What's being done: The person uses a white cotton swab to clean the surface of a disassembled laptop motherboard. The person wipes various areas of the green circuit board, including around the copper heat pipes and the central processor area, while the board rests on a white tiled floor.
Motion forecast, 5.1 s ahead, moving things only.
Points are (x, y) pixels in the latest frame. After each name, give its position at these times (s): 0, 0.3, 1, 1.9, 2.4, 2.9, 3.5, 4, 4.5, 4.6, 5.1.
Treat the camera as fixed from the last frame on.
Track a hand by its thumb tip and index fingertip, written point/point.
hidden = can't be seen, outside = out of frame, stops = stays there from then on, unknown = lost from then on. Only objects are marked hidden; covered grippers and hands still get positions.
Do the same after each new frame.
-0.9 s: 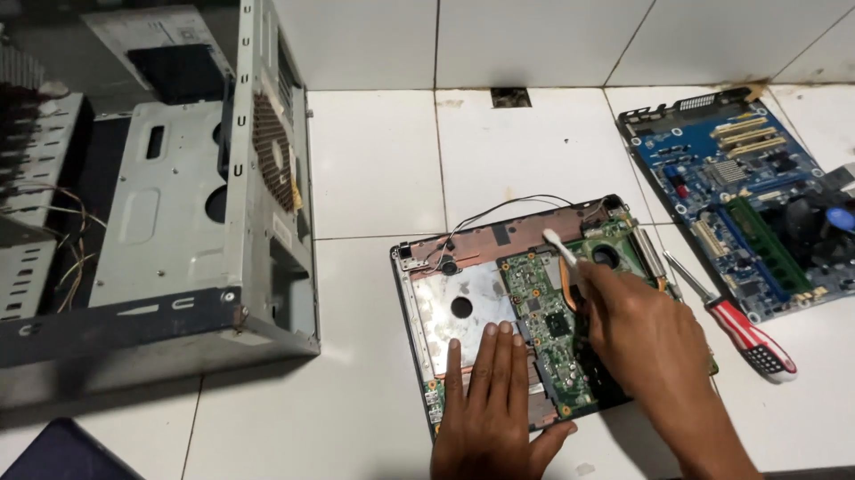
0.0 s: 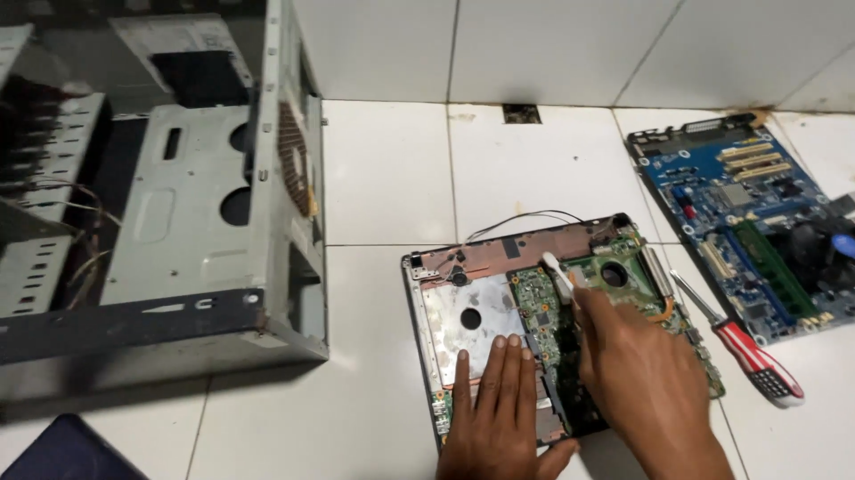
white toothbrush: (562, 281) (556, 291) (579, 371) (671, 387) (679, 365) (701, 333) (703, 368) (695, 397) (709, 421) (734, 388) (701, 357)
right hand: (577, 315)/(580, 299) (594, 338)/(573, 302) (614, 441)/(606, 370) (692, 452)/(693, 402) (710, 428)/(690, 390) (757, 366)/(739, 338) (751, 385)/(750, 365) (736, 431)/(733, 414) (756, 438)/(755, 423) (769, 421)/(768, 405) (749, 377)/(749, 364)

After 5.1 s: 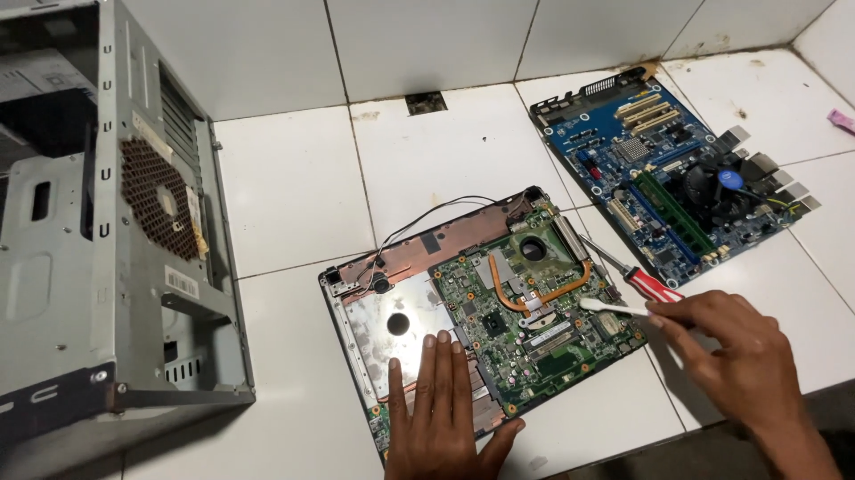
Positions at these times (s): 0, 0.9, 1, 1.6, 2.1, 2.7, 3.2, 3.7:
white toothbrush: (621, 309) (589, 325) (577, 344) (550, 393) (534, 366) (522, 362) (460, 388) (396, 407)
open laptop base with green motherboard: (481, 316) (476, 314) (468, 315) (441, 307) (439, 267) (434, 266) (420, 265) (418, 265)
left hand: (529, 417)/(458, 346) (509, 428)/(452, 346) (479, 424)/(439, 339) (426, 397)/(363, 332) (377, 335)/(344, 282) (402, 406)/(360, 339) (396, 405)/(356, 338) (391, 406)/(354, 338)
right hand: (664, 320)/(662, 307) (623, 353)/(621, 327) (611, 372)/(609, 348) (582, 409)/(578, 387) (565, 369)/(568, 361) (551, 366)/(554, 355) (480, 384)/(486, 374) (433, 398)/(438, 389)

